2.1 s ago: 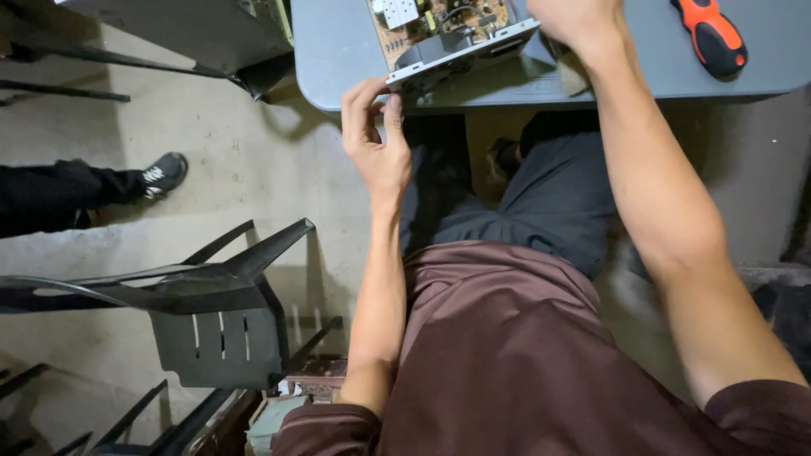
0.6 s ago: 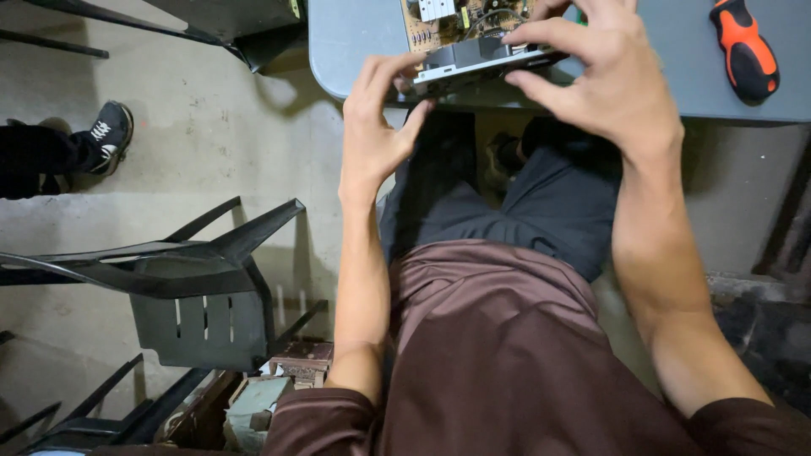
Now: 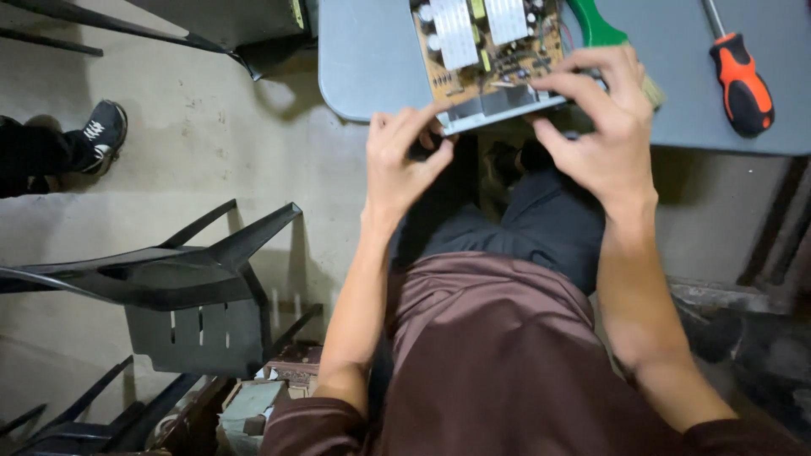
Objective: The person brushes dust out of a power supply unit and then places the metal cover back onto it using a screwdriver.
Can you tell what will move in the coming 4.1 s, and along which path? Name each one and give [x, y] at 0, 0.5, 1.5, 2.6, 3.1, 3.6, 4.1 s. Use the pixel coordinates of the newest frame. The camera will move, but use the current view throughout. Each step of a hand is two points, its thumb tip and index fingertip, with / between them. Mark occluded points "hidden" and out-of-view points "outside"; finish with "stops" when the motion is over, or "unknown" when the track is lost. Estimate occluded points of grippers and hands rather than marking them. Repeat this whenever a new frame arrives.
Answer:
open power supply unit: [492, 44] [518, 56] [510, 79] outside outside stops
orange and black screwdriver: [734, 61] [736, 79] [756, 114] [589, 217] [588, 224] [583, 224] [571, 224]
left hand: [443, 133]/[449, 106] [466, 145]/[476, 127] [473, 198]/[462, 141] [518, 66]/[548, 26] [520, 73]/[550, 33] [523, 69]/[554, 31] [525, 71]/[559, 30]
right hand: [538, 103]/[541, 81] [735, 105]/[770, 71] [748, 134]/[788, 113] [596, 235]/[610, 213] [591, 241]/[612, 225] [585, 248]/[594, 245] [579, 246]/[544, 237]

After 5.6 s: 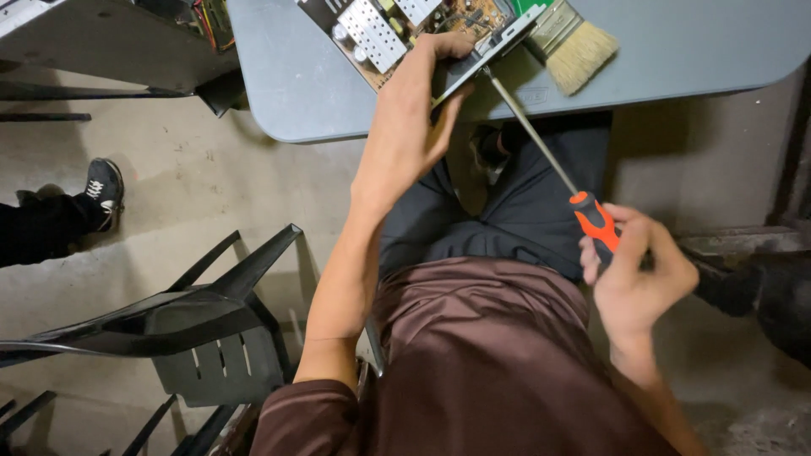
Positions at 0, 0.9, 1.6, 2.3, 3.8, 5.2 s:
open power supply unit: [418, 23] [419, 14] [422, 14] [426, 18] [459, 64] [403, 86]
orange and black screwdriver: [588, 213] [595, 210] [591, 219] [559, 214] [554, 197] hidden
left hand: [461, 85]/[463, 50] [466, 76]/[468, 38] [464, 91]/[465, 21] [463, 96]/[484, 50] [445, 43]/[410, 77] [388, 114]/[379, 84]
right hand: [636, 215]/[609, 211] [608, 229]/[614, 217] [611, 241]/[613, 230] [560, 233]/[582, 218] [556, 216]/[565, 204] unknown

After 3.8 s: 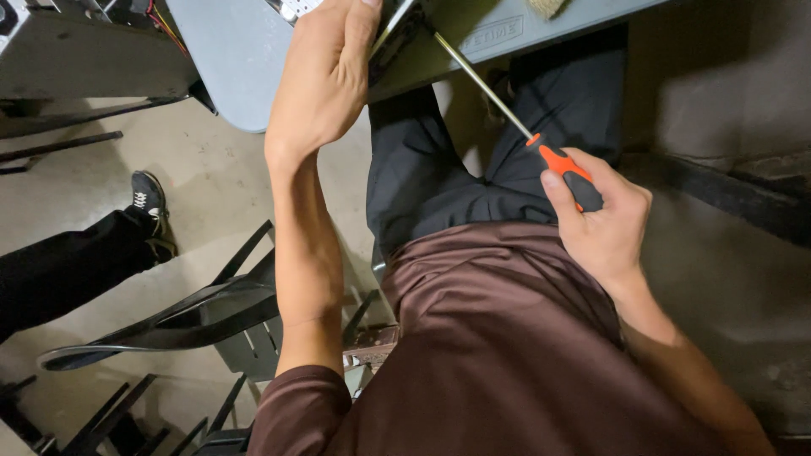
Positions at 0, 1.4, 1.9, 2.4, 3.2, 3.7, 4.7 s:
open power supply unit: [387, 18] [339, 57] [343, 55] [343, 48] [344, 37] [275, 31] outside
orange and black screwdriver: [545, 152] hidden hidden hidden hidden hidden outside
green-handled paintbrush: [545, 6] hidden hidden hidden [508, 48] [442, 98] [436, 98]
left hand: outside/[336, 46] [331, 92]/[311, 60] [354, 84]/[322, 43] [353, 80]/[329, 39] [303, 43]/[319, 14] [329, 23]/[346, 31] [331, 27]/outside

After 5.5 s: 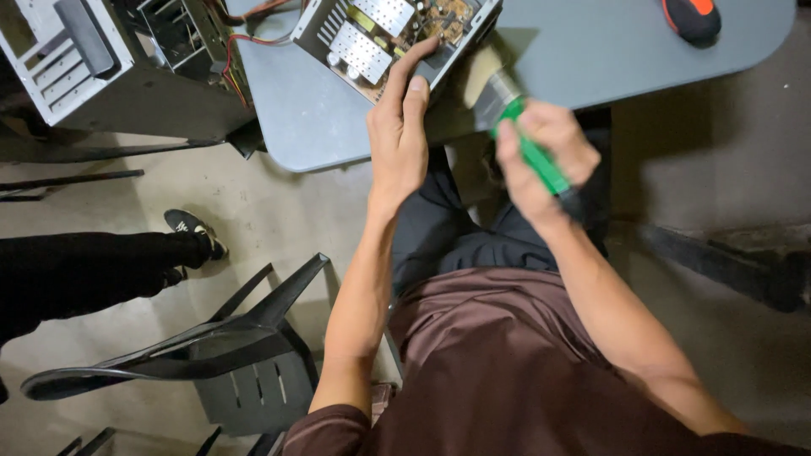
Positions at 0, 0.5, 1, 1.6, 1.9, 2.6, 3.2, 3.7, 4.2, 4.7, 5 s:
green-handled paintbrush: [514, 119] [491, 121] [505, 114] [508, 119] [517, 110] [499, 143] [492, 148] [499, 150] [480, 160] [502, 137] [493, 137]
left hand: [417, 82]/[436, 45] [419, 77]/[436, 38] [421, 78]/[436, 38] [423, 75]/[439, 39] [421, 77]/[438, 40] [421, 77]/[438, 38] [420, 80]/[441, 46] [399, 84]/[432, 48] stops
right hand: [493, 137]/[507, 137] [483, 133]/[498, 129] [487, 122]/[501, 125] [505, 106]/[518, 121] [503, 105]/[512, 121] [486, 114]/[496, 130] [486, 128]/[498, 142] [507, 139]/[522, 143] [493, 142]/[511, 149] [495, 139]/[513, 141] [493, 125]/[512, 130]

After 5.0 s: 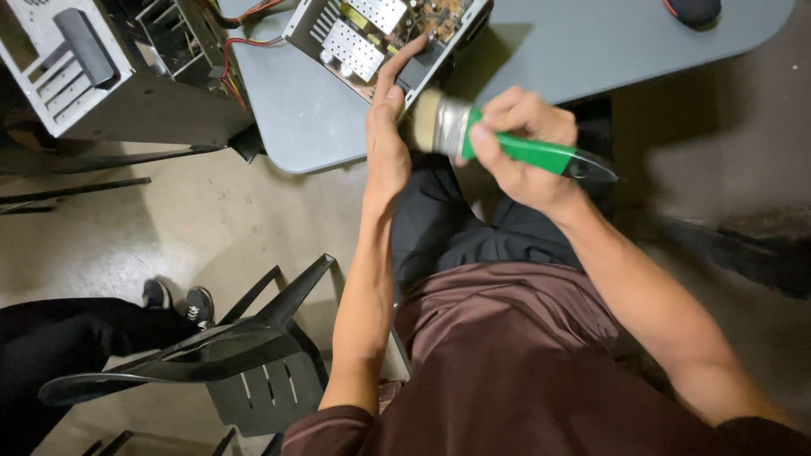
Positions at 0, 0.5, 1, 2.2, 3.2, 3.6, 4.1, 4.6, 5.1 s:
green-handled paintbrush: [484, 137] [497, 109] [487, 135] [500, 116] [491, 124] [485, 141] [506, 119] [511, 121] [518, 121]
left hand: [392, 92]/[424, 45] [393, 94]/[425, 48] [388, 94]/[421, 49] [414, 92]/[423, 47] [406, 92]/[422, 48] [408, 95]/[423, 51] [410, 98]/[426, 55] stops
right hand: [483, 124]/[504, 128] [479, 112]/[498, 116] [479, 119]/[494, 126] [501, 95]/[510, 116] [488, 99]/[501, 117] [488, 117]/[503, 130] [505, 118]/[524, 126] [514, 117]/[532, 125] [518, 119]/[537, 128]

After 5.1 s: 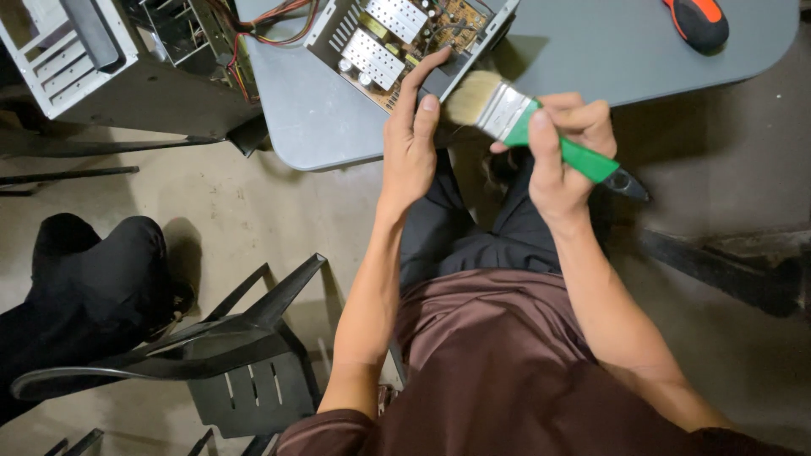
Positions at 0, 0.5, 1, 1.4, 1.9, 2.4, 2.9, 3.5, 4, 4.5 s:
open power supply unit: [411, 38] [411, 41] [411, 42] [410, 40] [409, 43] [410, 39] [408, 41] [410, 42] [415, 42] [434, 38]
green-handled paintbrush: [532, 128] [537, 130] [542, 117] [528, 131] [524, 133] [517, 143] [509, 155] [511, 146] [512, 149] [513, 157]
left hand: [429, 99]/[446, 57] [430, 100]/[446, 59] [432, 101]/[446, 58] [431, 98]/[447, 55] [432, 99]/[446, 57] [430, 100]/[447, 58] [429, 100]/[446, 61] [431, 102]/[448, 61] [435, 105]/[449, 61] [450, 103]/[459, 58]
right hand: [533, 126]/[549, 137] [537, 129]/[552, 140] [544, 119]/[560, 132] [532, 126]/[548, 137] [533, 127]/[545, 139] [523, 132]/[527, 146] [516, 141]/[514, 154] [518, 135]/[512, 146] [521, 136]/[494, 151] [524, 143]/[498, 154]

